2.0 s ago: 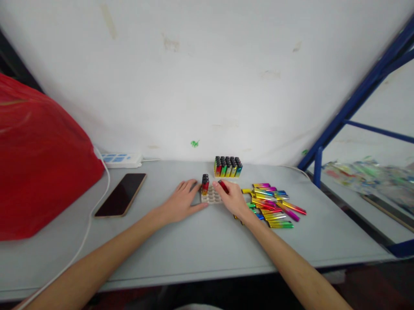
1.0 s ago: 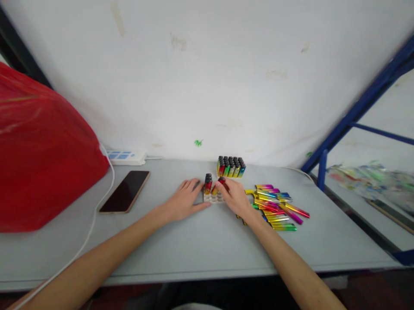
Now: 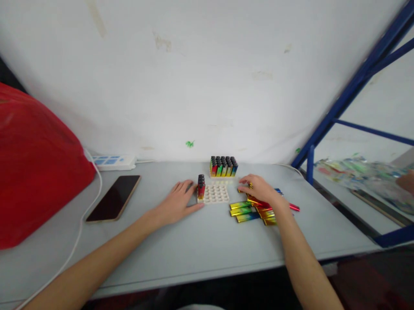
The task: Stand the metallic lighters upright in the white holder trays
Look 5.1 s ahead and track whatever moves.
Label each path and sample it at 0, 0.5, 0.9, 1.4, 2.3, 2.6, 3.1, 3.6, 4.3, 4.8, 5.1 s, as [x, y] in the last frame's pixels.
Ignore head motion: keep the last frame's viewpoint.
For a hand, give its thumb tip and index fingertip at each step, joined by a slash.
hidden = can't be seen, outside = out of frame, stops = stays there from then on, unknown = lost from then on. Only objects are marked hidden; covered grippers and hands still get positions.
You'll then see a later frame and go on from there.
silver and gold lighter: [245, 187] [240, 174] [228, 175] [228, 174] [231, 177] [230, 181] [227, 185] [222, 183] [205, 194] [205, 197] [209, 194]
right hand: [239, 186]/[239, 184] [234, 176]/[237, 174] [228, 173]/[228, 170] [228, 173]/[225, 171] [225, 171]/[230, 185] [224, 177]/[230, 189] [216, 181]/[226, 192] [214, 181]/[217, 189] [200, 196]/[203, 199] [199, 202]/[203, 197] [200, 197]/[209, 199]

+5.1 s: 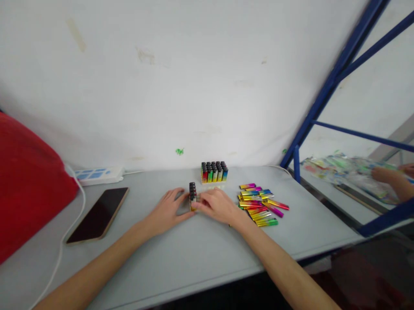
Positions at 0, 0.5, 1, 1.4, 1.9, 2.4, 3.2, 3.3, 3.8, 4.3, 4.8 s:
white holder tray: [196, 209] [196, 209] [205, 203] [205, 202] [204, 208] [208, 210] stops
silver and gold lighter: [193, 203] [193, 212] stops
magenta and gold lighter: [248, 186] [248, 185] [245, 182] [232, 177] [228, 180] [226, 185] [214, 189] [212, 190] [201, 194] stops
blue and gold lighter: hidden hidden hidden hidden hidden hidden hidden hidden [254, 193] [254, 193] [247, 184]
left hand: [193, 212]/[191, 196] [197, 211]/[190, 196] [195, 213]/[190, 196] [197, 212]/[190, 195] [195, 218]/[191, 199] [201, 222]/[197, 201] stops
right hand: [191, 205]/[201, 207] [244, 184]/[251, 180] [243, 182]/[245, 174] [234, 173]/[238, 166] [226, 171]/[224, 170] [223, 169]/[226, 189] [213, 177]/[206, 185] [209, 180]/[205, 185] [199, 194]/[201, 192] [200, 202]/[204, 200] [244, 189]/[240, 186]

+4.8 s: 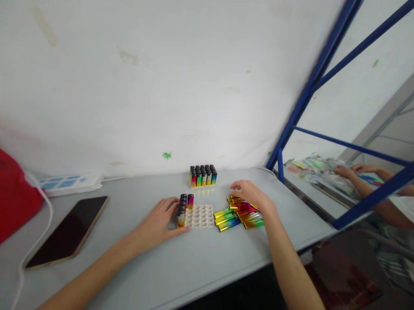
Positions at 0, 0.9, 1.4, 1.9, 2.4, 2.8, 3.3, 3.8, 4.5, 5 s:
blue and gold lighter: [235, 187] [220, 170] [207, 189] [206, 193] [200, 198] [192, 206] [191, 204] stops
red and gold lighter: [265, 206] [265, 206] [265, 206] [265, 206] [265, 206] [265, 206] [265, 206] [265, 206] [265, 206] [257, 192]
pile of metallic lighters: [241, 214] [241, 214] [241, 214] [241, 214] [241, 214] [241, 214] [241, 214] [241, 214] [238, 203] [235, 199]
right hand: [233, 191]/[229, 189] [222, 162]/[220, 166] [205, 176]/[206, 195] [203, 178]/[204, 198] [193, 196]/[196, 195] [186, 207]/[188, 204] [185, 210]/[196, 210] [218, 178]/[216, 177] [227, 208]/[227, 190] [221, 203]/[225, 186]

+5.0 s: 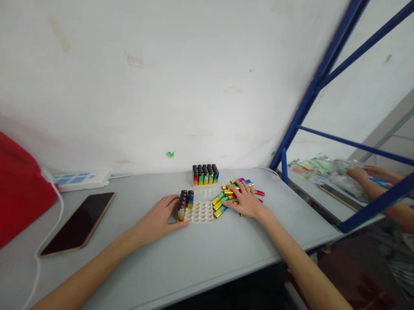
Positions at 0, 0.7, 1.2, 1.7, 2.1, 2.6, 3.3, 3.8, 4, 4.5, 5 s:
red and gold lighter: [258, 192] [256, 188] [256, 188] [256, 188] [256, 188] [251, 185] [252, 176] [215, 178] [212, 185] [213, 190] [208, 187]
right hand: [223, 203]/[227, 186] [222, 197]/[225, 182] [228, 193]/[226, 186] [234, 187]/[231, 181] [235, 186]/[232, 183] [252, 181]/[248, 178] [250, 177]/[251, 173] [211, 175]/[212, 177] [207, 182]/[209, 189] [206, 188]/[213, 198] [202, 187]/[206, 195]

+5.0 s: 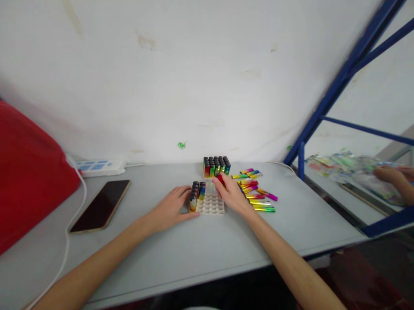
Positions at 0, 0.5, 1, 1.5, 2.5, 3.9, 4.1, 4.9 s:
red and gold lighter: [221, 180] [209, 193] [206, 197] [200, 196] stops
green and gold lighter: [240, 177] [240, 177] [240, 177] [240, 177] [241, 173] hidden hidden [204, 200]
right hand: [213, 179]/[217, 187] [205, 191]/[211, 201] [200, 197]/[209, 203] [216, 184]/[221, 190] [242, 175]/[242, 174] unknown

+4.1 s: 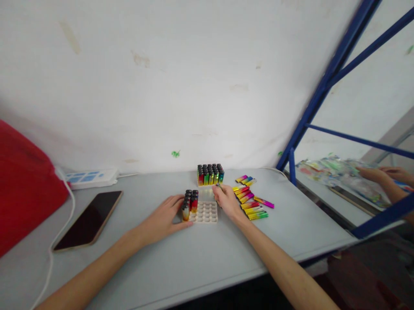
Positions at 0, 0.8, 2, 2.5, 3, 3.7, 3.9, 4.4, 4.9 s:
green and gold lighter: [222, 193] [222, 193] [224, 182] [227, 182] [220, 188] [204, 205] [197, 212] [195, 211] [193, 212]

